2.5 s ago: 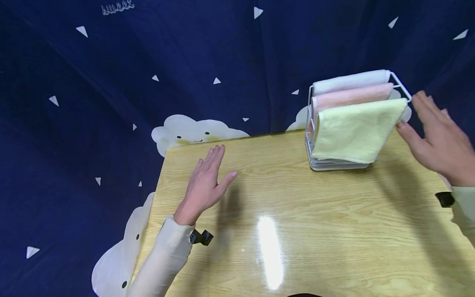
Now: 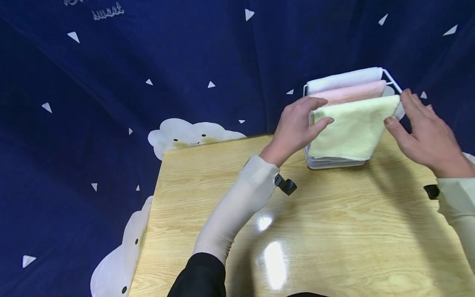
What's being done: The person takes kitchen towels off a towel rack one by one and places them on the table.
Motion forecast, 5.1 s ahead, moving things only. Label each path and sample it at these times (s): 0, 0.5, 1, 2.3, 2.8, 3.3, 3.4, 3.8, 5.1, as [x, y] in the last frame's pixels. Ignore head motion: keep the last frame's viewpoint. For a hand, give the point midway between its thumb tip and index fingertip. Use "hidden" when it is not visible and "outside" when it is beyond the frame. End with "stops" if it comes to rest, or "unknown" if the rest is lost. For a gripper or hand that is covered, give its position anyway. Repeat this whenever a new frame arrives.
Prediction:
pale yellow towel: [349, 128] [349, 128] [349, 128] [352, 128] [352, 128] [352, 128] [353, 128] [353, 128] [360, 112]
left hand: [331, 111] [347, 107] [354, 104] [366, 109] [364, 111] [362, 112] [362, 112] [363, 110] [369, 88]

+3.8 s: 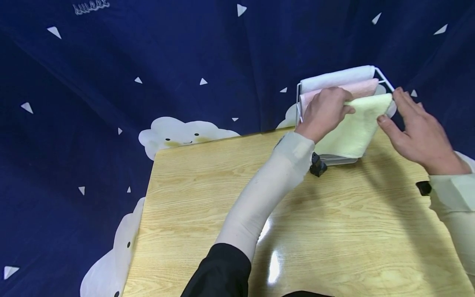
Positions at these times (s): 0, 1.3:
pale yellow towel: [347, 127] [354, 112]
left hand: [357, 109] [363, 87]

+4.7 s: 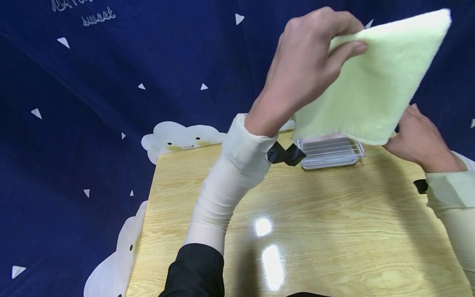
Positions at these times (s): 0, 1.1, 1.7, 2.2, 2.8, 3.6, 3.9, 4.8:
pale yellow towel: [370, 81] [352, 148] [351, 177] [353, 197] [352, 216] [353, 225] [345, 217] [340, 206]
left hand: [366, 45] [355, 120] [354, 155] [353, 178] [356, 200] [360, 209] [353, 202] [342, 182]

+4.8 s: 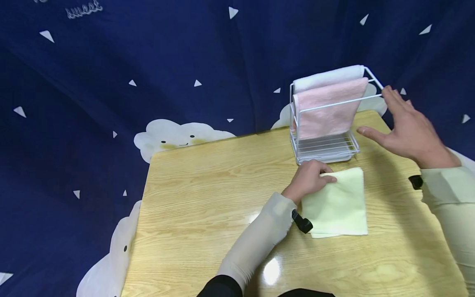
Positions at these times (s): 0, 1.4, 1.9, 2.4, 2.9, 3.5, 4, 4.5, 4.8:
left hand: [337, 178] [331, 171] [328, 174] [326, 176] [324, 175] [327, 169] [339, 157] [344, 133] [344, 118]

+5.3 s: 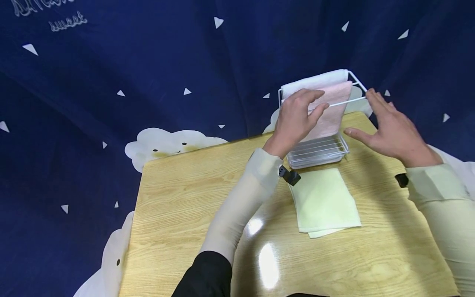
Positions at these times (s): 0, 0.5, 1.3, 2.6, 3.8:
left hand: [327, 98] [323, 89] [317, 98] [321, 94] unknown

